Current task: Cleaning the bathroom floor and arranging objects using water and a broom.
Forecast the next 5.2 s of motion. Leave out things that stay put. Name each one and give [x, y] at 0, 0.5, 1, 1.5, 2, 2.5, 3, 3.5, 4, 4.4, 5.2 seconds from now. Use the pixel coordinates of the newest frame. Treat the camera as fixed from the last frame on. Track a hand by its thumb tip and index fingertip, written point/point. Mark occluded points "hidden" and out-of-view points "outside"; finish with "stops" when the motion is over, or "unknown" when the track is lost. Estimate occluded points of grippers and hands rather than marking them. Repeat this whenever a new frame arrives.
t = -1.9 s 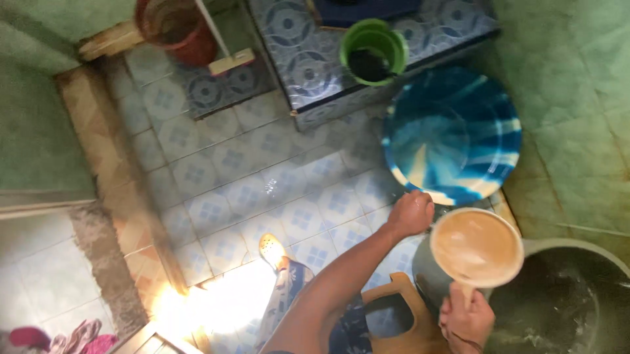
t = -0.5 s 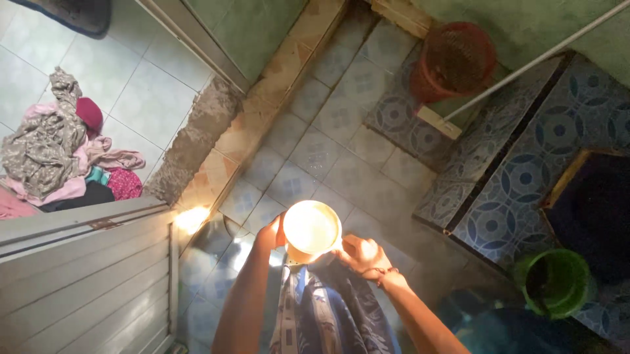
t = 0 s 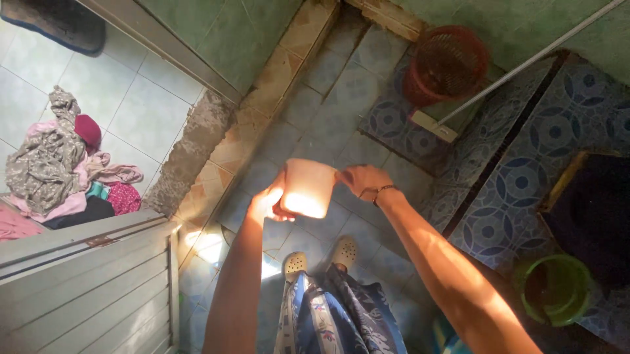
peach plastic water dipper: [308, 188] [353, 178] [426, 315] outside outside outside outside outside outside outside outside
left hand: [283, 171]/[298, 187] [335, 156]/[325, 186] [411, 275]/[408, 284] outside outside outside outside outside outside outside outside
right hand: [340, 175]/[347, 177] [390, 186]/[390, 193] outside outside outside outside outside outside outside outside outside

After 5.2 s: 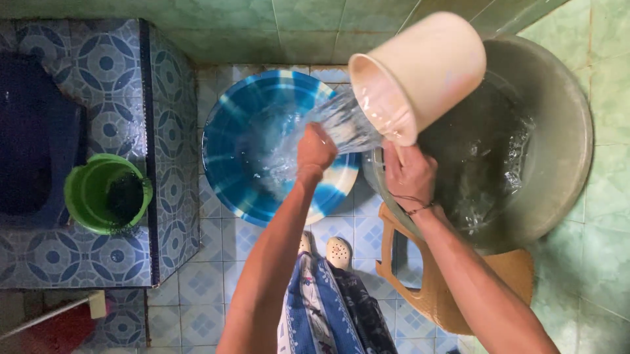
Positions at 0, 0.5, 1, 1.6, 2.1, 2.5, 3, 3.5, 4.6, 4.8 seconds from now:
peach plastic water dipper: [418, 77] [466, 87] [400, 131] [391, 70] [339, 90] [439, 135] [398, 116] [381, 61] [389, 128] [392, 105]
left hand: [327, 136]/[322, 132] [299, 126]/[296, 129] [295, 134]/[296, 133] [289, 135]/[288, 137] [270, 131]/[265, 130] [273, 136]/[274, 137] [279, 138]/[279, 139] [282, 129]/[279, 134] [270, 134]/[270, 137] [274, 133]/[274, 134]
right hand: [385, 141]/[390, 138] [423, 136]/[434, 135] [400, 160]/[406, 175] [355, 133]/[358, 136] [341, 143]/[345, 145] [418, 165]/[431, 158] [392, 152]/[391, 162] [349, 123]/[354, 121] [387, 160]/[392, 169] [378, 150]/[386, 164]

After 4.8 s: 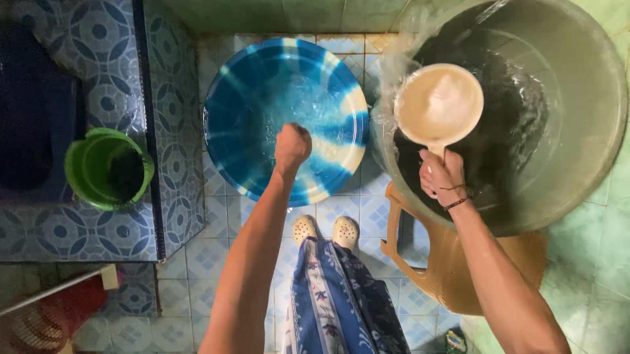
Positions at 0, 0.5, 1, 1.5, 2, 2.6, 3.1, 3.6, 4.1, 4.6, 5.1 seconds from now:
peach plastic water dipper: [439, 104] [437, 61] [473, 93] [415, 135] [423, 91] [309, 143] [402, 117] [348, 162] stops
small green bucket: [108, 169] [108, 169] [108, 169] [108, 169] [108, 169] [108, 169] [108, 169] [108, 169] [108, 169] [17, 252] outside
left hand: [303, 131]/[302, 132] [304, 128]/[302, 131] [275, 150]/[274, 151] [301, 163]/[300, 166] [329, 152]/[327, 154] [276, 159]/[274, 161] [248, 165]/[249, 170] [162, 208]/[165, 210] [113, 246]/[109, 247] [106, 258]/[100, 262] outside
right hand: [421, 153]/[429, 168] [389, 127]/[396, 134] [427, 145]/[435, 145] [412, 162]/[413, 175] [388, 148]/[387, 156] [314, 181]/[311, 177] [375, 131]/[365, 138] [224, 200]/[234, 196] [131, 201]/[140, 200] [108, 218]/[112, 217] outside

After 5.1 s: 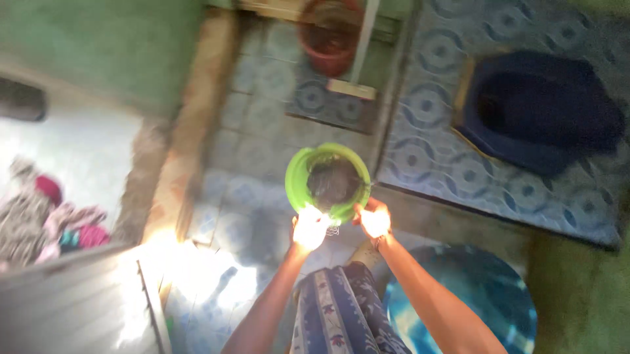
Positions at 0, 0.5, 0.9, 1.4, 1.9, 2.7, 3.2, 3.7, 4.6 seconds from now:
small green bucket: [328, 183] [175, 298] outside outside outside outside stops
left hand: [325, 217]/[320, 217] [190, 269]/[180, 261] outside outside outside outside outside outside outside
right hand: [357, 205]/[353, 203] [222, 282]/[220, 277] [202, 324]/[209, 321] outside outside outside outside outside/[198, 352] outside

